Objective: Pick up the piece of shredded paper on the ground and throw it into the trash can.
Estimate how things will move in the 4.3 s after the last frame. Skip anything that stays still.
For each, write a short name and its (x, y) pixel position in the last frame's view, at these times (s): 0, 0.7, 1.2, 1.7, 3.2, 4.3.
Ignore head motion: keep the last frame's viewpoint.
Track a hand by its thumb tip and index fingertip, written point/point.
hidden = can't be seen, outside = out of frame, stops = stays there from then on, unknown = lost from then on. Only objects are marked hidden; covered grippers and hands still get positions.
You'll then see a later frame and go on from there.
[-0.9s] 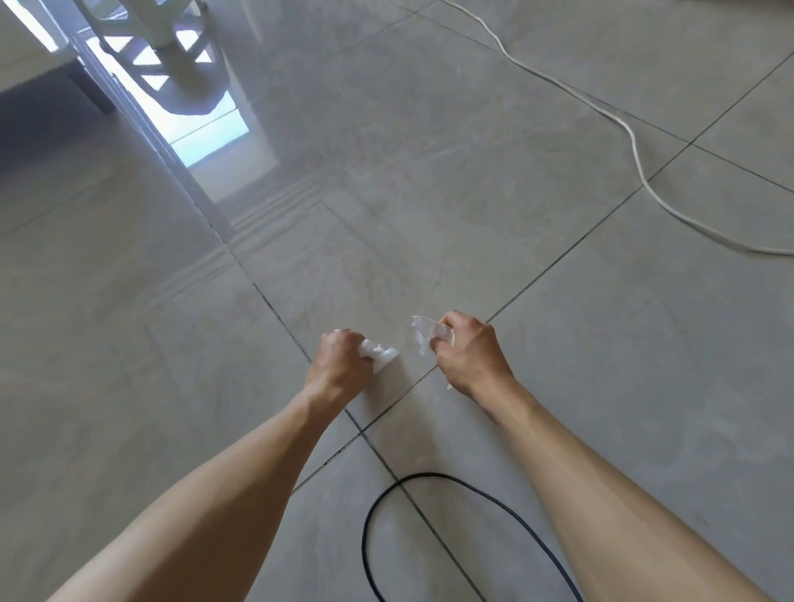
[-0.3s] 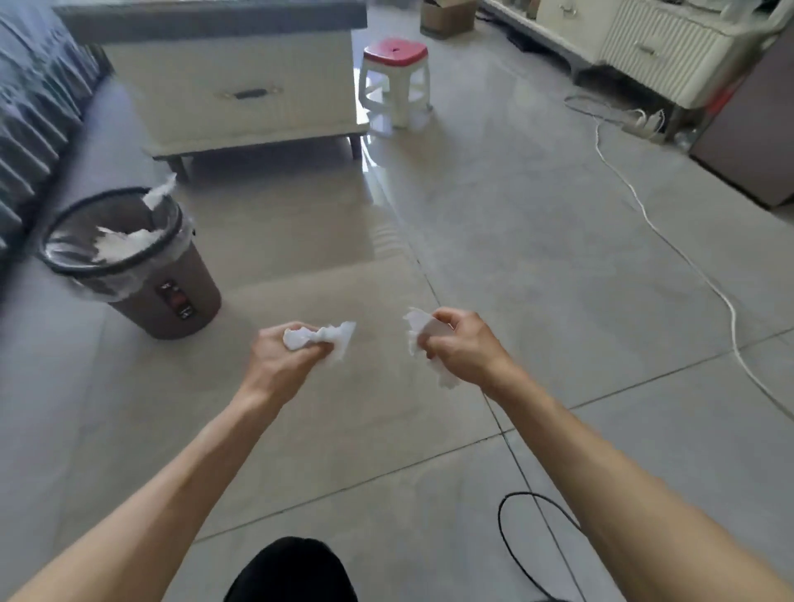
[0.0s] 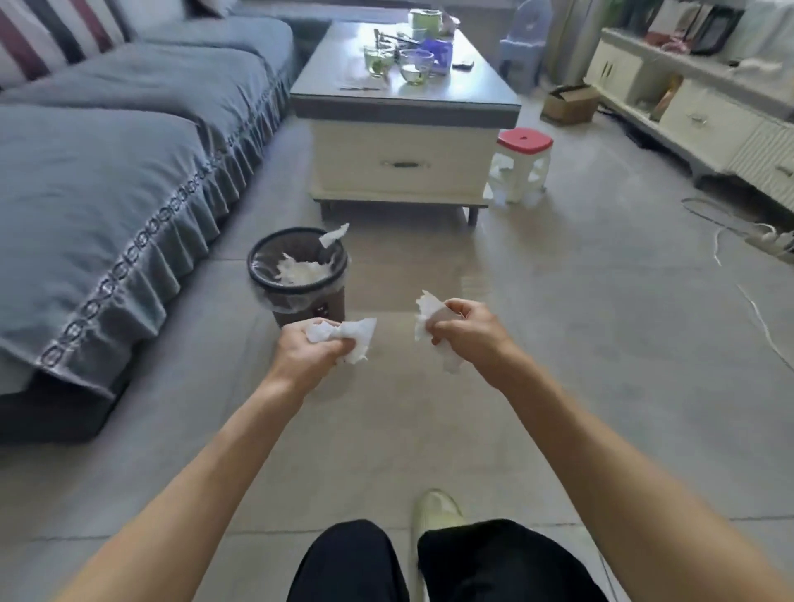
crumpled white paper piece: (347, 334) (277, 244) hidden hidden hidden hidden
torn white paper piece: (434, 320) (320, 231) hidden hidden hidden hidden
small white paper scrap: (334, 235) (334, 235) (332, 230) hidden (383, 283) (310, 263)
left hand: (357, 343)/(352, 339) (281, 251)/(279, 250) (285, 256)/(287, 255) (285, 266)/(288, 267) (372, 274)/(369, 275) (317, 288)/(322, 284)
right hand: (432, 333)/(430, 329) (326, 241)/(322, 243) (318, 234)/(316, 232) (333, 234)/(325, 235) (393, 283)/(387, 283) (314, 256)/(312, 259)

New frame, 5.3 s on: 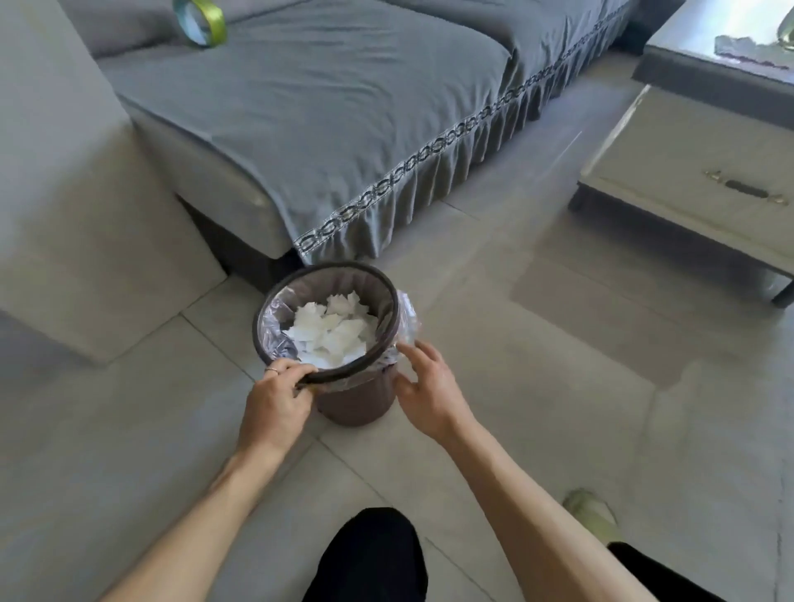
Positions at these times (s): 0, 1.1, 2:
brown trash can with plastic liner: (335, 341) (165, 286) (142, 295)
left hand: (314, 389)/(314, 372) (154, 306)/(170, 315) (295, 331)/(296, 327)
right hand: (396, 378)/(394, 344) (237, 308)/(229, 303) (352, 314)/(346, 311)

